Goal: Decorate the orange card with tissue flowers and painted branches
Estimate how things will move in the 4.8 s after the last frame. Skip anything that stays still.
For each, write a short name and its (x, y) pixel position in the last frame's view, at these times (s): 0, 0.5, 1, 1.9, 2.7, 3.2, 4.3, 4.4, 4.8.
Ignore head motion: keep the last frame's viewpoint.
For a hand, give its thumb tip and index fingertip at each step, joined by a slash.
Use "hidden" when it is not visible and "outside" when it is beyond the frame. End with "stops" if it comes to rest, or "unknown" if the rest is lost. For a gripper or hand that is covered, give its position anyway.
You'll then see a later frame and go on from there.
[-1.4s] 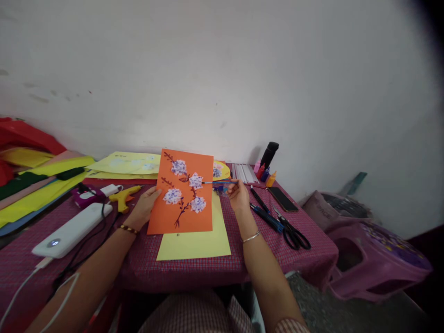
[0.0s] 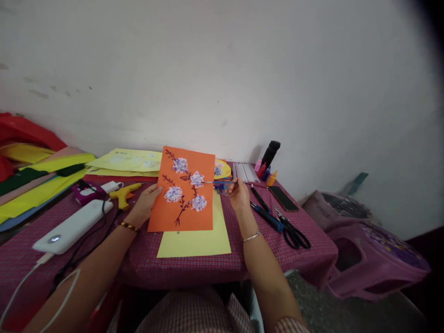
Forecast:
right hand: (239, 177)/(234, 183) (223, 181)/(219, 181) (226, 180)/(221, 182) (221, 183)/(217, 182) (227, 180)/(223, 181) (231, 179)/(225, 180) (227, 181)/(222, 184) stops

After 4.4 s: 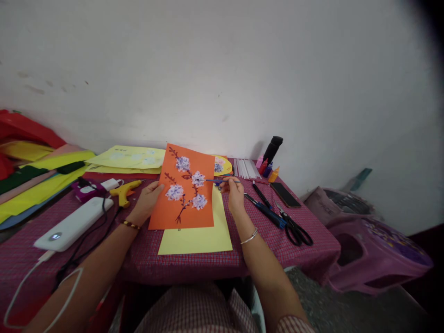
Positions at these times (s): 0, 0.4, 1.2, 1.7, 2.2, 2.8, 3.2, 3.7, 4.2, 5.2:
thin blue paintbrush: (215, 180) (216, 181) (200, 192) (201, 190) (203, 188) (242, 178) (236, 178) (229, 179) (216, 180) (196, 190)
right hand: (228, 178)/(224, 181) (228, 180)/(224, 181) (211, 187)/(207, 190) (213, 185)/(210, 189) (217, 183)/(214, 186) (248, 176)/(243, 179) (238, 178)/(234, 180) (234, 180)/(230, 181) (233, 177)/(228, 180) (206, 189)/(202, 191)

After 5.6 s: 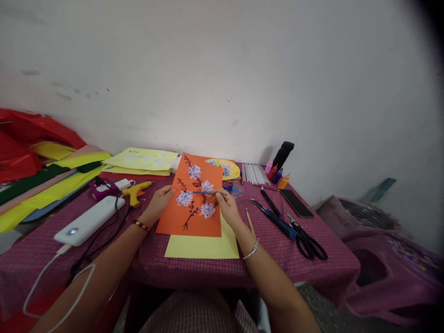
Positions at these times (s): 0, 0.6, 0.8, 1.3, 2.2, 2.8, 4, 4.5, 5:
right hand: (215, 192)/(211, 194) (213, 194)/(208, 195) (213, 193)/(208, 194) (215, 192)/(209, 194) (216, 193)/(212, 196) (224, 191)/(219, 193) (220, 191)/(216, 195) (220, 192)/(217, 195) (224, 190)/(221, 194)

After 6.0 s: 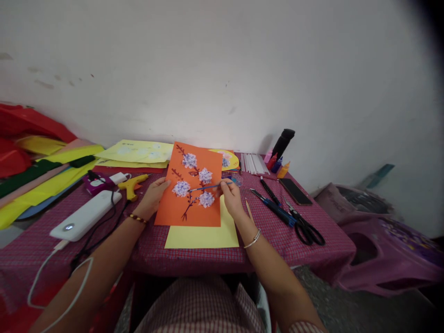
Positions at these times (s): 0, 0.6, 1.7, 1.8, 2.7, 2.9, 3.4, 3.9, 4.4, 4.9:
thin blue paintbrush: (207, 188) (204, 190) (205, 188) (208, 187) (206, 189) (213, 187) (215, 191) (215, 192) (219, 190) (222, 187)
right hand: (220, 181)/(217, 186) (217, 182)/(214, 188) (218, 182)/(215, 186) (221, 181)/(218, 185) (220, 180)/(217, 185) (227, 177)/(223, 183) (228, 177)/(225, 185) (227, 178)/(224, 186) (231, 177)/(228, 184) (235, 176)/(232, 180)

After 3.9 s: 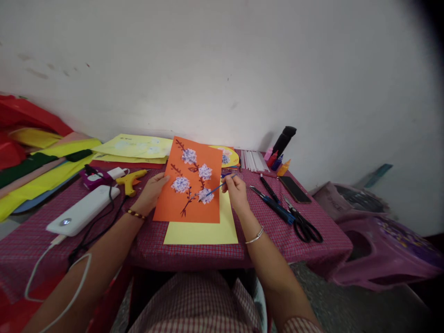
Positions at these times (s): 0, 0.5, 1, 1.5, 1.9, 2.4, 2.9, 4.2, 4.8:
right hand: (227, 175)/(224, 183) (231, 173)/(228, 180) (235, 173)/(232, 177) (233, 176)/(230, 179) (228, 178)/(226, 181) stops

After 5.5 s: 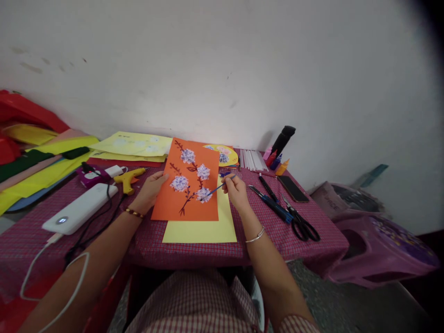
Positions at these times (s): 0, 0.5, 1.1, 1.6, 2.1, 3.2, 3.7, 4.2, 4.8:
thin blue paintbrush: (216, 189) (216, 188) (216, 187) (216, 187) (219, 185) (219, 183) (224, 183) (222, 184) (219, 185)
right hand: (225, 178)/(223, 182) (227, 176)/(224, 182) (225, 177)/(223, 182) (227, 176)/(224, 181) (230, 175)/(226, 180) (232, 173)/(228, 178) (236, 171)/(233, 178) (233, 171)/(230, 177) (231, 172)/(228, 178)

